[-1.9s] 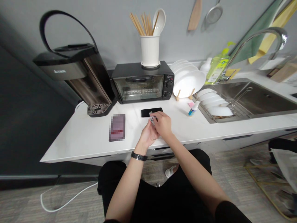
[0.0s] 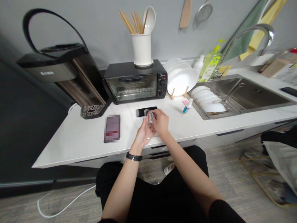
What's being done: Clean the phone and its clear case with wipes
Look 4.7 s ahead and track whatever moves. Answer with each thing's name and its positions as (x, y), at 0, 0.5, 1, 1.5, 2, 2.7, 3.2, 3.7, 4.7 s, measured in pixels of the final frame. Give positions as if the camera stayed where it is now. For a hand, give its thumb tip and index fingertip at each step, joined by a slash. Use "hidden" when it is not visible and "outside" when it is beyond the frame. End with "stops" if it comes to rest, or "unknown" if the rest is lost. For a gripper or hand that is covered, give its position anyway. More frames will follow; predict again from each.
crumpled white wipe: (150, 118) (149, 118) (150, 141) (155, 119) (149, 134) (148, 119) (151, 138) (152, 120) (152, 120)
right hand: (155, 115)/(150, 113) (153, 115)/(147, 113) (150, 137)/(148, 136) (157, 116)/(154, 115) (149, 130)/(144, 129) (151, 115)/(145, 113) (154, 138)/(149, 141) (155, 114)/(151, 113) (155, 116)/(151, 114)

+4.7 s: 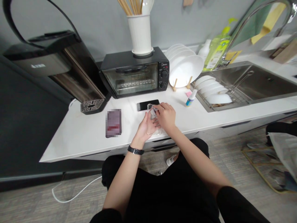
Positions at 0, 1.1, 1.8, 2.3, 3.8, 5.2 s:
crumpled white wipe: (154, 113) (175, 120) (174, 119) (165, 118) (155, 124) (162, 116)
left hand: (147, 112)/(155, 108) (147, 121)/(152, 117) (153, 122)/(154, 121) (154, 124)/(155, 121) (151, 124)/(155, 123) (152, 124)/(155, 120)
right hand: (156, 109)/(153, 108) (174, 116)/(173, 115) (174, 115)/(174, 115) (168, 115)/(164, 112) (158, 123)/(149, 121) (165, 116)/(157, 113)

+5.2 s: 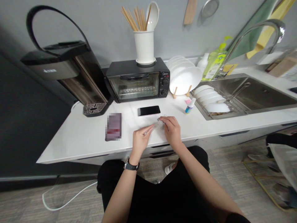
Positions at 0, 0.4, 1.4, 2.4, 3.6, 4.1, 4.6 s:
crumpled white wipe: (161, 122) (147, 135) (146, 135) (147, 135) (149, 133) (167, 121) (148, 132)
left hand: (152, 129)/(154, 125) (145, 134)/(154, 126) (146, 134)/(154, 125) (147, 133)/(155, 125) (148, 132)/(156, 128) (153, 129)/(156, 126) (148, 132)/(155, 128)
right hand: (165, 122)/(157, 118) (149, 137)/(141, 133) (149, 138)/(141, 134) (150, 136)/(142, 134) (153, 136)/(145, 131) (169, 120)/(163, 116) (152, 134)/(144, 130)

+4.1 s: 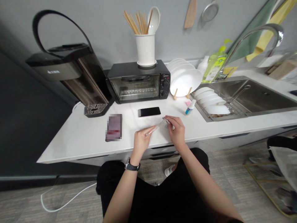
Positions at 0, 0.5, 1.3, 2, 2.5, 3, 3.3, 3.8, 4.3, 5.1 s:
crumpled white wipe: (167, 122) (148, 133) (148, 134) (165, 122) (151, 133) (164, 123) (148, 135) (166, 121) (147, 134) (148, 133)
left hand: (153, 130)/(157, 127) (148, 133)/(155, 129) (148, 132)/(155, 130) (154, 130)/(156, 127) (149, 133)/(155, 133) (153, 130)/(156, 127) (147, 134)/(155, 128) (153, 130)/(156, 127) (147, 133)/(155, 128) (147, 133)/(155, 128)
right hand: (169, 122)/(163, 117) (152, 136)/(144, 131) (153, 135)/(145, 131) (168, 122)/(161, 118) (156, 134)/(147, 131) (167, 123)/(160, 118) (152, 137)/(143, 133) (170, 121)/(163, 116) (152, 138)/(144, 132) (152, 137)/(144, 132)

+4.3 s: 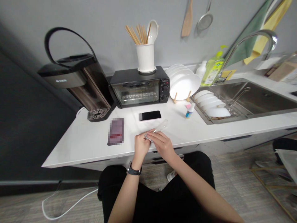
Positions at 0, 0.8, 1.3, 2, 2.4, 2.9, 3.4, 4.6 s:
crumpled white wipe: (148, 138) (148, 137) (165, 124) (162, 128) (153, 135) (167, 126) (148, 139) (168, 126)
left hand: (148, 136)/(155, 132) (148, 136)/(156, 132) (153, 133)/(155, 130) (153, 134)/(155, 131) (150, 135)/(155, 132) (154, 135)/(157, 131) (148, 137)/(156, 132) (154, 134)/(156, 132)
right hand: (153, 141)/(145, 136) (152, 141)/(144, 136) (168, 124)/(161, 120) (166, 128)/(158, 124) (157, 136)/(148, 132) (169, 127)/(161, 123) (151, 142)/(145, 137) (171, 126)/(164, 121)

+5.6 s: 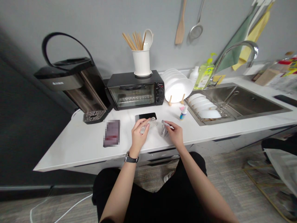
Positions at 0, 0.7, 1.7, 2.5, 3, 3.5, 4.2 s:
clear phone case: (148, 125) (154, 127) stops
crumpled white wipe: (164, 128) (156, 128) (153, 131) (155, 129) (163, 128) (149, 132) (157, 128)
left hand: (148, 124)/(150, 120) (159, 130)/(161, 119) (150, 135)/(160, 120) (151, 134)/(161, 121) (150, 133)/(161, 124) (156, 131)/(160, 120) (151, 135)/(161, 122)
right hand: (166, 125)/(163, 122) (162, 128)/(153, 123) (159, 133)/(152, 129) (162, 131)/(154, 126) (167, 127)/(159, 121) (155, 137)/(148, 132) (162, 132)/(156, 127)

